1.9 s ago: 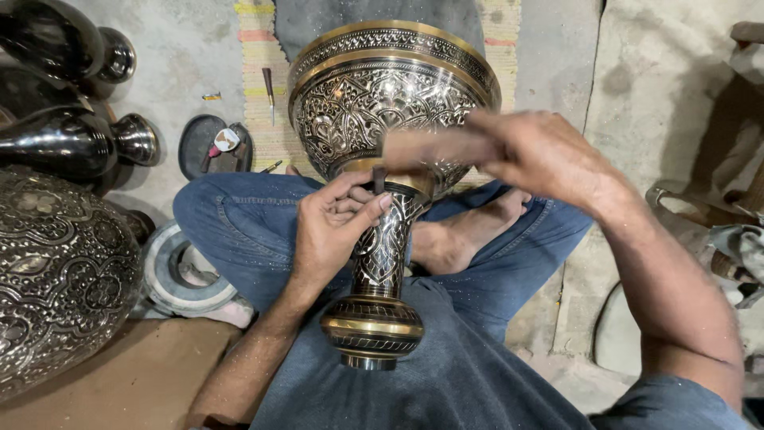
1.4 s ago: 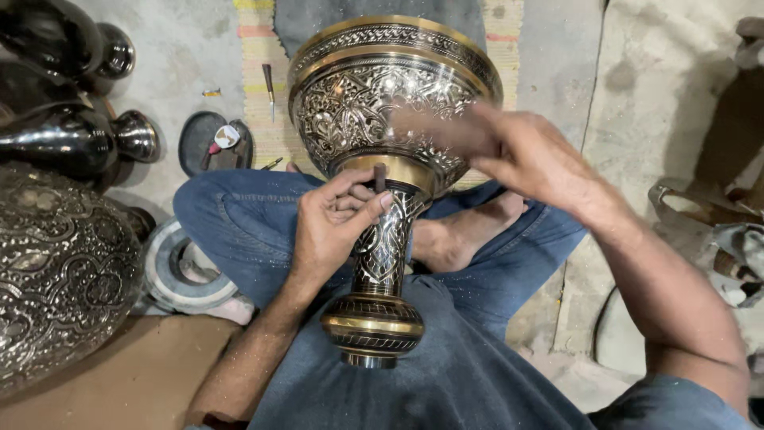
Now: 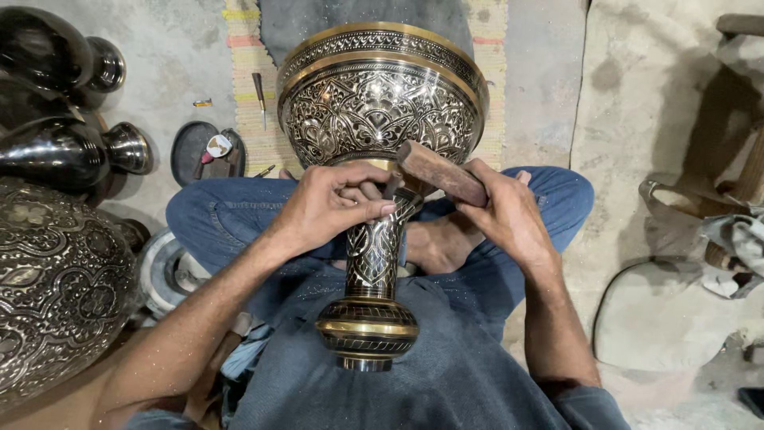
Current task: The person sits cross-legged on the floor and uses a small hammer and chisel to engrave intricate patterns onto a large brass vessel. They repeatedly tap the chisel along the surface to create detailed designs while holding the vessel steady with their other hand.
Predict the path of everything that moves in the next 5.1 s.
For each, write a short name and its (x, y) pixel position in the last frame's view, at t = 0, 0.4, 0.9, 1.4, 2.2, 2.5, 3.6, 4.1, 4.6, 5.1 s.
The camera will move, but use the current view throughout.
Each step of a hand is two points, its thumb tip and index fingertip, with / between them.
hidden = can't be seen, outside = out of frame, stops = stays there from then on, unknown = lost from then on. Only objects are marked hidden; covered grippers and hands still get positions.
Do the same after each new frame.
wooden mallet stick: (446, 174) (486, 139) (497, 132) (481, 146) (449, 184) (504, 147) (455, 185) (462, 176) (490, 175) (508, 145)
right hand: (463, 207)/(468, 174) (462, 192)/(469, 161) (469, 194)/(463, 168) (461, 201)/(470, 168) (465, 203)/(468, 171) (464, 191)/(470, 179) (480, 201)/(481, 176) (474, 191)/(482, 178) (471, 186)/(481, 172) (475, 203)/(481, 179)

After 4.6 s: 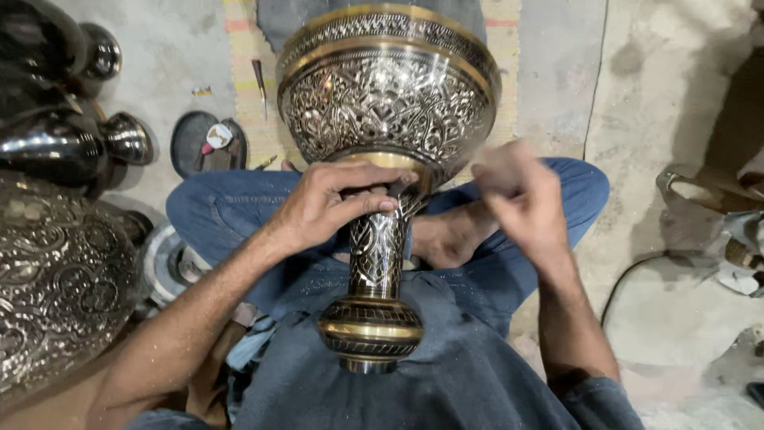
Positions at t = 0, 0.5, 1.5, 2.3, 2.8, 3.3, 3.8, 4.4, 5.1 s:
wooden mallet stick: (498, 170) (517, 138) (508, 133) (420, 158) (407, 136) (412, 139) (417, 111) (423, 160) (429, 159)
small steel chisel: (399, 186) (396, 188) (342, 198) (360, 197) (355, 193) (358, 189) (360, 190) (366, 196) (368, 195)
left hand: (385, 204)/(401, 176) (385, 206)/(401, 178) (353, 213)/(344, 183) (371, 216)/(358, 190) (367, 209)/(355, 185) (369, 208)/(360, 180) (368, 212)/(361, 184) stops
right hand: (478, 182)/(488, 167) (482, 198)/(488, 173) (473, 164)/(495, 138) (467, 162)/(456, 140) (451, 136)/(431, 94) (455, 152)/(430, 96) (454, 152)/(446, 108) (462, 169)/(446, 130) (468, 171)/(451, 129)

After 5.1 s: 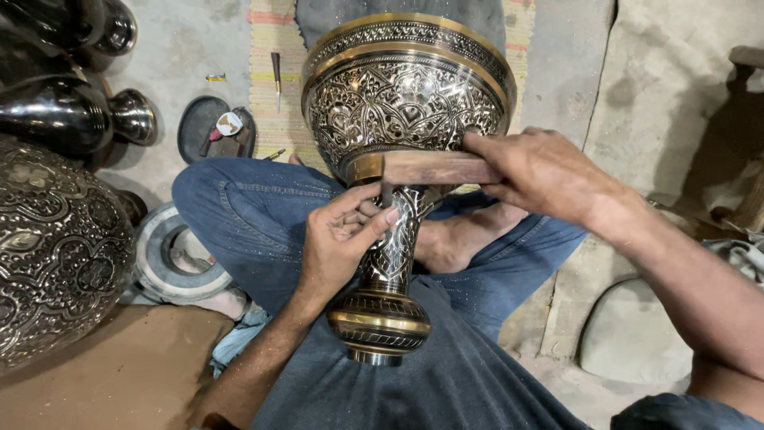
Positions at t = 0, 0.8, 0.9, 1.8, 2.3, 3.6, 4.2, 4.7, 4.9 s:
wooden mallet stick: (446, 168) (463, 137) (446, 169) (465, 118) (447, 159) (533, 180) (456, 215) stops
small steel chisel: (387, 196) (389, 196) (389, 198) (389, 197) (391, 199) (429, 219) stops
engraved brass vessel with gold bands: (398, 155) (399, 156) (398, 155) (396, 157) (397, 157) (412, 167) stops
left hand: (389, 216)/(386, 186) (393, 218)/(391, 190) (391, 217)/(387, 191) (391, 220)/(390, 195) (392, 221)/(392, 196) (420, 240)/(424, 213) stops
right hand: (482, 183)/(470, 143) (471, 179)/(470, 133) (475, 194)/(468, 148) (476, 190)/(458, 150) (480, 196)/(476, 157) (479, 212)/(478, 209) (459, 231)/(466, 218) (460, 233)/(466, 215) (463, 233)/(471, 219)

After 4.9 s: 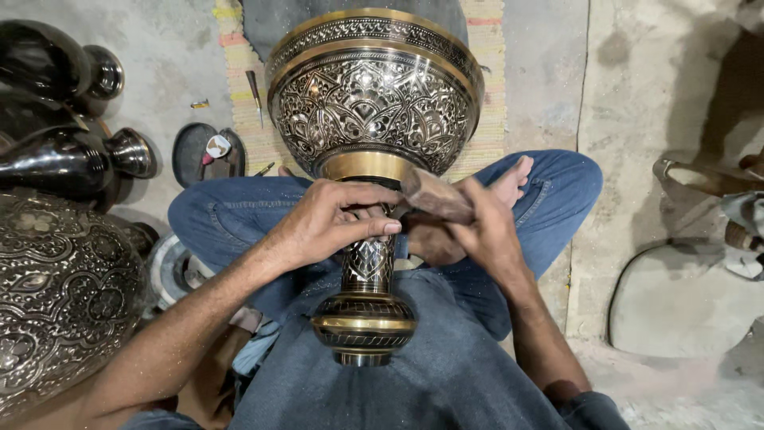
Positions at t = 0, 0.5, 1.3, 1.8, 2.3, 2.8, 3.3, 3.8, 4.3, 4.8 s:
wooden mallet stick: (442, 197) (456, 195) (483, 190) (448, 199) (463, 197) (508, 173) (433, 183) (468, 133) (434, 187) (442, 177)
small steel chisel: (400, 209) (402, 208) (403, 210) (398, 214) (401, 212) (401, 214) (380, 216) (385, 216) (388, 217) (391, 214)
left hand: (391, 230)/(398, 201) (389, 230)/(398, 201) (391, 230)/(404, 201) (390, 233)/(399, 205) (391, 231)/(404, 204) (385, 232)/(399, 206) (384, 238)/(379, 209) (388, 235)/(381, 208) stops
right hand: (448, 212)/(454, 196) (448, 208)/(456, 197) (458, 215)/(467, 200) (464, 213)/(468, 191) (458, 210)/(469, 193) (459, 213)/(465, 196) (455, 203)/(452, 167) (456, 182)/(455, 147) (453, 198)/(453, 175) (449, 201)/(465, 186)

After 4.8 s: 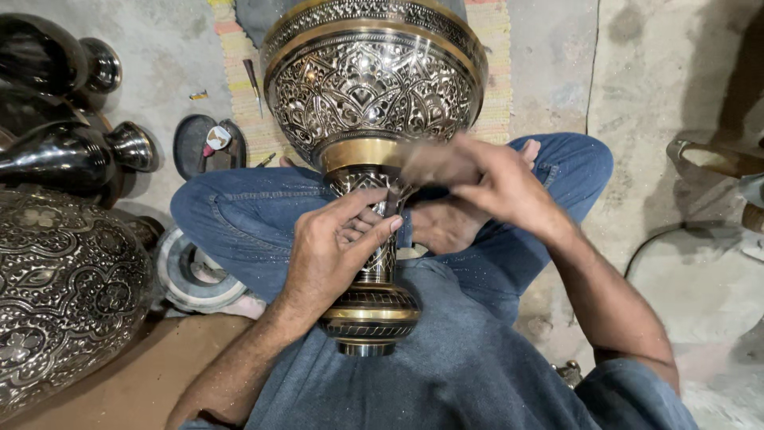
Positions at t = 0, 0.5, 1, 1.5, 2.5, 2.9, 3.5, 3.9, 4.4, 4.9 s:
wooden mallet stick: (444, 164) (466, 126) (474, 118) (457, 137) (440, 169) (432, 184) (464, 133) (471, 150) (480, 132) (418, 158)
small steel chisel: (393, 201) (393, 202) (396, 204) (395, 204) (395, 207) (392, 212) (395, 208) (398, 210) (396, 207) (374, 200)
engraved brass vessel with gold bands: (371, 145) (369, 144) (372, 143) (370, 144) (366, 143) (368, 144) (366, 143) (368, 144) (364, 141) (355, 134)
left hand: (393, 224)/(388, 192) (391, 226)/(387, 196) (396, 225)/(391, 193) (394, 225)/(392, 196) (395, 230)/(395, 199) (395, 230)/(392, 207) (393, 231)/(395, 199) (394, 231)/(396, 202) (391, 229)/(393, 201) (376, 223)/(375, 193)
right hand: (451, 187)/(468, 172) (444, 189)/(451, 173) (440, 181)/(446, 174) (444, 194)/(448, 174) (440, 193)/(449, 180) (446, 193)/(448, 153) (440, 199)/(437, 180) (444, 189)/(447, 176) (447, 191)/(455, 174) (449, 176)/(433, 138)

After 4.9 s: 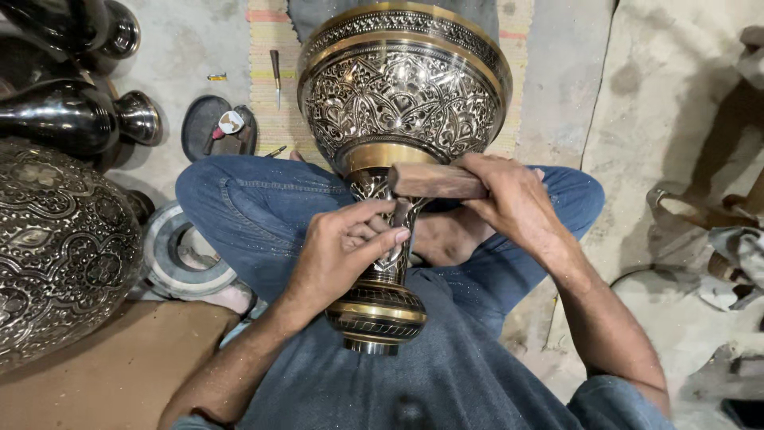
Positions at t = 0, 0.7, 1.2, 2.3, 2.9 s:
wooden mallet stick: (442, 182) (449, 192) (470, 177) (475, 168) (454, 196)
right hand: (467, 202)/(460, 165) (465, 208)/(464, 164) (455, 211)/(460, 188) (462, 217)/(464, 194) (465, 218)/(461, 191)

